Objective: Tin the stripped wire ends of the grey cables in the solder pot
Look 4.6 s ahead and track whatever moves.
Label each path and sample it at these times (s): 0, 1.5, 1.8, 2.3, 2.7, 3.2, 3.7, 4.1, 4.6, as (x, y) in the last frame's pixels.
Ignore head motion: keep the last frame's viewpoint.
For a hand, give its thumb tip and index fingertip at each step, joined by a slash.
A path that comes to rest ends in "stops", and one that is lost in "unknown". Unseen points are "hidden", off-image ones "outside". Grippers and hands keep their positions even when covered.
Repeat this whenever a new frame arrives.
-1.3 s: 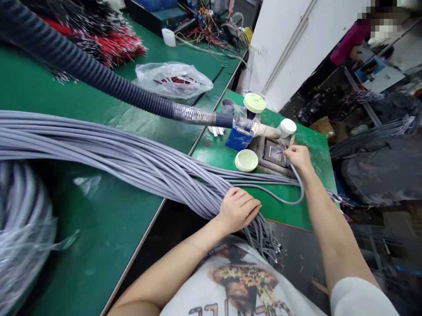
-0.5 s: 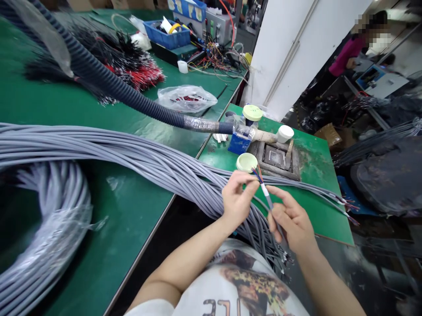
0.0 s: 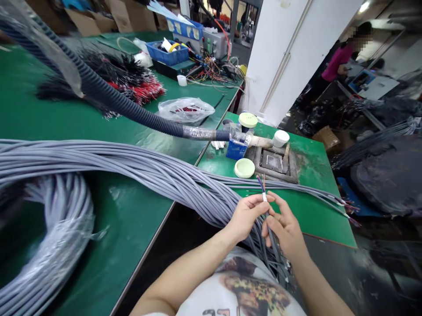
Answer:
grey cable with stripped wire ends: (271, 235) (301, 216) (287, 192) (281, 189) (294, 187) (292, 180) (295, 186) (293, 237) (287, 247)
left hand: (271, 204)/(274, 202) (255, 201)/(256, 193) (254, 206)/(255, 203) (254, 207)/(255, 204) (252, 207)/(255, 203) (252, 207)/(256, 203) (252, 206)/(256, 203) (256, 198)/(266, 204) (265, 200)/(269, 208)
right hand: (270, 214)/(270, 194) (274, 177)/(268, 170) (261, 156)/(258, 154) (253, 154)/(251, 155) (281, 147)/(280, 149) (287, 149)/(286, 150) (288, 151)/(285, 151) (282, 225)/(277, 219) (278, 236)/(275, 228)

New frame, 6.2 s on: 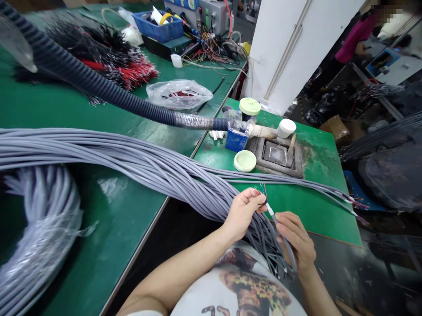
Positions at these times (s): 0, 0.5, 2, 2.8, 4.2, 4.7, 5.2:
grey cable with stripped wire ends: (290, 251) (294, 255) (286, 250) (287, 247) (288, 249) (285, 249) (282, 248)
left hand: (266, 196)/(259, 201) (272, 205)/(265, 209) (260, 204)/(258, 203) (260, 201)/(257, 202) (258, 201)/(256, 202) (257, 202)/(255, 200) (257, 199)/(254, 199)
right hand: (278, 238)/(277, 229) (271, 221)/(274, 227) (264, 214)/(266, 223) (265, 211)/(267, 221) (265, 209)/(266, 219) (262, 210)/(263, 220) (261, 211)/(261, 220)

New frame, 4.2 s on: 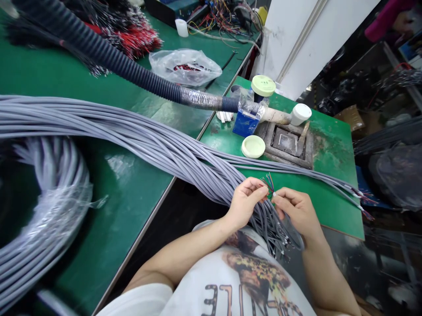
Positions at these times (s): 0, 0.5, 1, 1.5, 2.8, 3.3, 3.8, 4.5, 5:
grey cable with stripped wire ends: (295, 237) (292, 237) (289, 235) (287, 235) (307, 220) (302, 200) (301, 199) (309, 196) (309, 196)
left hand: (267, 188)/(265, 189) (266, 189)/(264, 187) (266, 186)/(262, 186) (267, 186)/(262, 185) (261, 185)/(261, 176) (261, 196)/(266, 194) (261, 199)/(266, 195) stops
right hand: (274, 197)/(273, 206) (271, 197)/(271, 207) (270, 198)/(269, 207) (269, 199)/(269, 207) (278, 157)/(278, 161) (259, 143)/(261, 146) (260, 142)/(260, 145) (295, 140)/(295, 142) (292, 141)/(292, 143)

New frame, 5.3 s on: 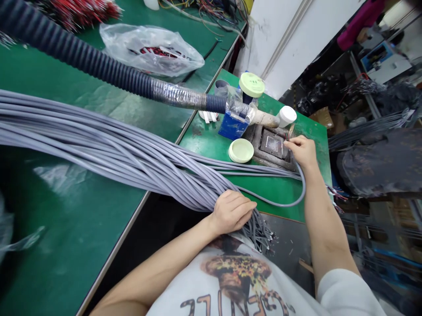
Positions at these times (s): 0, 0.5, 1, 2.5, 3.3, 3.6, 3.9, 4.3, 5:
grey cable with stripped wire ends: (298, 201) (317, 232) (293, 247) hidden hidden hidden hidden hidden hidden
grey cable with stripped wire ends: hidden hidden hidden (276, 254) (267, 217) (266, 218) (266, 220) (286, 262) (277, 247)
left hand: (250, 209)/(257, 206) (254, 208)/(259, 205) (273, 199)/(274, 193) (268, 214)/(267, 211) (253, 201)/(254, 200) (253, 199)/(251, 201) (254, 201)/(252, 201) (261, 222)/(271, 223) (267, 206)/(264, 204)
right hand: (286, 143)/(286, 146) (311, 172)/(321, 184) (314, 258)/(317, 277) (265, 220)/(266, 231) (259, 215)/(254, 213) (259, 216)/(254, 215) (258, 217)/(254, 215) (269, 210)/(265, 223) (269, 201)/(268, 203)

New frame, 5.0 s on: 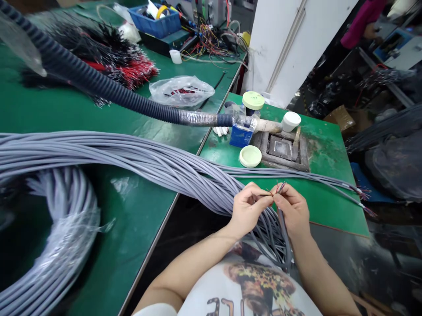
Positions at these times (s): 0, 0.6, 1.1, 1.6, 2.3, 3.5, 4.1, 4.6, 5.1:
grey cable with stripped wire ends: (285, 235) (284, 230) (278, 234) (287, 233) (299, 206) (315, 198) (317, 205) (303, 204) (314, 202)
left hand: (273, 198)/(270, 197) (264, 194)/(266, 192) (264, 189)/(263, 191) (267, 185)/(266, 181) (250, 192)/(255, 188) stops
right hand: (274, 194)/(274, 197) (262, 193)/(261, 187) (266, 190)/(266, 191) (268, 174)/(269, 176) (251, 153)/(253, 154) (285, 147)/(289, 142) (277, 145)/(282, 138) (253, 153)/(252, 148) (272, 145)/(275, 140)

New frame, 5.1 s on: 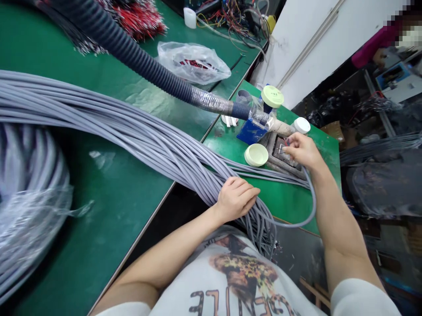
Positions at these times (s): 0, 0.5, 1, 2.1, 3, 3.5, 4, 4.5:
grey cable with stripped wire ends: (313, 213) (308, 205) (310, 204) (302, 241) (285, 258) (280, 242) (276, 235) (281, 234)
left hand: (255, 195)/(260, 192) (254, 195)/(260, 192) (254, 195)/(260, 192) (291, 202)/(291, 196) (294, 227)/(290, 236) (284, 220)/(280, 219) (274, 209)/(273, 210) (272, 196)/(273, 199)
right hand: (282, 149)/(286, 144) (290, 152)/(296, 149) (291, 151)/(297, 149) (296, 203)/(292, 182) (289, 197)/(293, 204) (283, 198)/(282, 203) (286, 202)/(282, 204) (280, 216)/(277, 210)

